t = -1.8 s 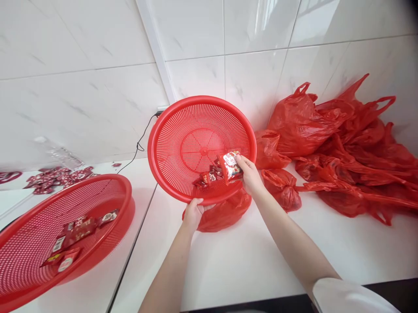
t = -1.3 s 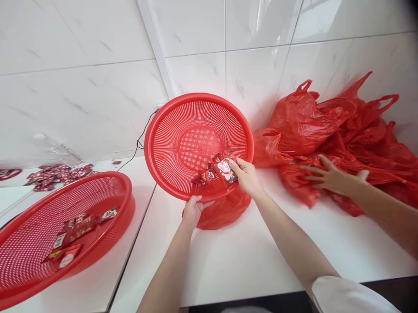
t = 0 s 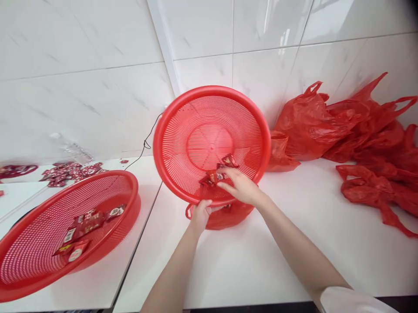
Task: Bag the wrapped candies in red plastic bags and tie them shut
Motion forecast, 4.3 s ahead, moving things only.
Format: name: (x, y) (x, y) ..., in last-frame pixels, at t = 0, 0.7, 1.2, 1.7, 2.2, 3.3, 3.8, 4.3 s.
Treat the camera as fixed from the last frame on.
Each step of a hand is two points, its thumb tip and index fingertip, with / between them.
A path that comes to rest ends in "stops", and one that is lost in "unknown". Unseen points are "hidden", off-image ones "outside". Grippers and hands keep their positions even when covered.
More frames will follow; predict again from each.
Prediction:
red plastic colander basket: (212, 145) (196, 145) (169, 142) (205, 145) (192, 144) (171, 141) (183, 136) (239, 128)
white and red candy packet: (228, 188) (225, 200) (225, 200) hidden hidden hidden hidden hidden
dark red wrapped candy: (209, 180) (206, 177) (206, 177) (212, 194) hidden hidden hidden hidden
small red wrapped candies: (227, 163) (227, 163) (227, 163) (227, 163) (227, 163) (218, 183) hidden hidden
left hand: (212, 199)/(212, 188) (198, 193)/(200, 184) (189, 191)/(188, 182) (204, 196)/(206, 187) (200, 194)/(200, 185) (188, 188)/(184, 179) (187, 189)/(192, 185) (144, 198)/(137, 201)
right hand: (219, 184)/(217, 174) (220, 182)/(214, 176) (222, 175)/(218, 178) (216, 198)/(209, 192) (228, 174)/(224, 168) (219, 179)/(216, 181) (227, 167)/(223, 169) (249, 156)/(249, 163)

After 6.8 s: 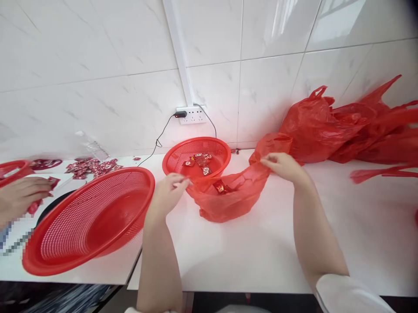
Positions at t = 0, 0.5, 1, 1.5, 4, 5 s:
red plastic bag: (226, 197) (223, 199) (226, 192) (223, 189) (235, 191) (231, 192)
left hand: (188, 181)/(189, 188) (198, 166)/(197, 154) (190, 190)/(185, 170) (208, 177)/(210, 175) (223, 166)/(240, 170) (234, 173)/(230, 180)
right hand: (261, 163)/(262, 168) (250, 161)/(243, 152) (261, 162)/(255, 150) (240, 170)/(235, 168) (247, 159)/(246, 157) (244, 185)/(229, 164)

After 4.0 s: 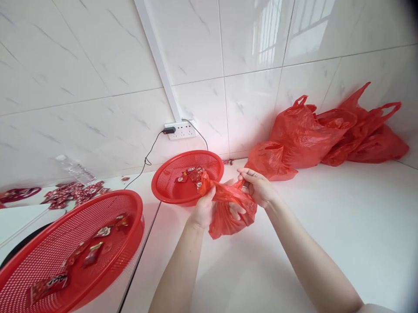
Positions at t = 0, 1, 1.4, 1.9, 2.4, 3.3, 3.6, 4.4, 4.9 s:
red plastic bag: (231, 210) (224, 213) (228, 214) (231, 215) (231, 218) (222, 220) (226, 219) (201, 209) (230, 216)
left hand: (215, 185)/(234, 187) (227, 191)/(224, 200) (222, 189)/(224, 204) (221, 188)/(223, 196) (217, 187)/(221, 198) (207, 190)/(213, 201) (219, 194)/(219, 205) (192, 182)/(191, 196) (217, 189)/(216, 202)
right hand: (239, 173)/(239, 171) (239, 202)/(221, 182) (234, 198)/(224, 193) (230, 192)/(225, 192) (229, 190)/(229, 189) (224, 189)/(222, 188) (227, 189)/(228, 195) (262, 165)/(264, 163) (242, 169)/(239, 187)

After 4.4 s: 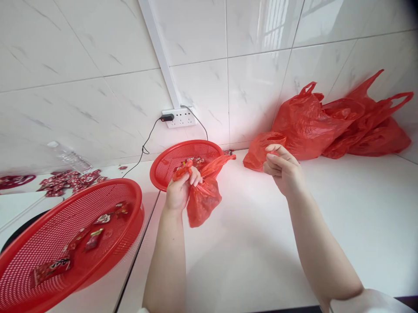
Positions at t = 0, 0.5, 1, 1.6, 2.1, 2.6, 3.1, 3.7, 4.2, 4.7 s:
red plastic bag: (203, 197) (235, 205) (249, 193) (244, 204) (350, 195) (410, 194) stops
bundle of red plastic bags: (263, 150) (263, 150) (263, 150) (263, 150) (263, 150) (274, 161) (261, 189) (253, 195) (254, 194) (263, 154)
left hand: (192, 171)/(191, 185) (219, 178)/(217, 191) (221, 180)/(224, 188) (215, 180)/(213, 179) (204, 174)/(204, 177) (217, 180)/(217, 187) (246, 195)/(248, 192) (248, 198)/(244, 193) (234, 180)/(235, 185) (209, 171)/(217, 172)
right hand: (266, 155)/(268, 152) (245, 158)/(241, 177) (260, 160)/(266, 172) (241, 196)/(238, 194) (362, 175)/(351, 167) (269, 172)/(269, 178) (242, 187)/(245, 191) (257, 173)/(257, 174) (266, 192)/(267, 192) (272, 151)/(267, 146)

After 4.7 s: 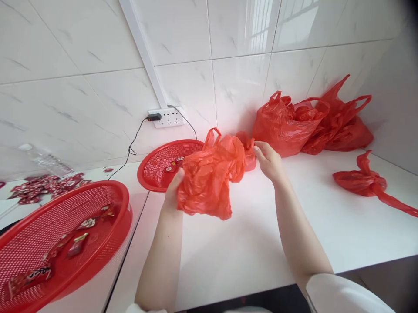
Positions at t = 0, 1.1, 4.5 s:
bundle of red plastic bags: (245, 152) (232, 154) (232, 154)
red plastic bag: (208, 180) (241, 189) (214, 219)
left hand: (193, 169)/(202, 170) (195, 176)/(201, 177) (203, 227)/(210, 214)
right hand: (253, 149)/(250, 145) (238, 166)/(257, 183) (236, 210)/(226, 207)

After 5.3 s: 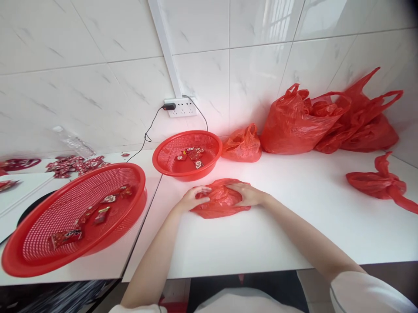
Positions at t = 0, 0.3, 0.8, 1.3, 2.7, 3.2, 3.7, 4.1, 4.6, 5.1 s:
red plastic colander basket: (187, 155) (187, 155) (192, 152) hidden (184, 137) (213, 138) (203, 138) (201, 135) (188, 131) (215, 138)
red plastic bag: (221, 199) (215, 202) (211, 201) stops
red and yellow wrapped candy: hidden hidden hidden hidden (193, 164) (203, 169) (214, 174) (216, 170) (214, 195) hidden
red wrapped candies: hidden hidden hidden hidden (200, 159) (200, 159) (200, 159) (200, 159) (200, 159) (204, 180)
left hand: (211, 199)/(212, 190) (192, 174)/(201, 181) (185, 176)/(192, 175) unknown
right hand: (233, 207)/(225, 185) (230, 199)/(226, 190) (233, 191)/(228, 186) (226, 151)/(221, 148) (215, 181)/(207, 179) (205, 183)/(206, 171) (214, 176)/(206, 174) (210, 176)/(207, 174) (209, 184)/(207, 181) (204, 195)/(200, 176)

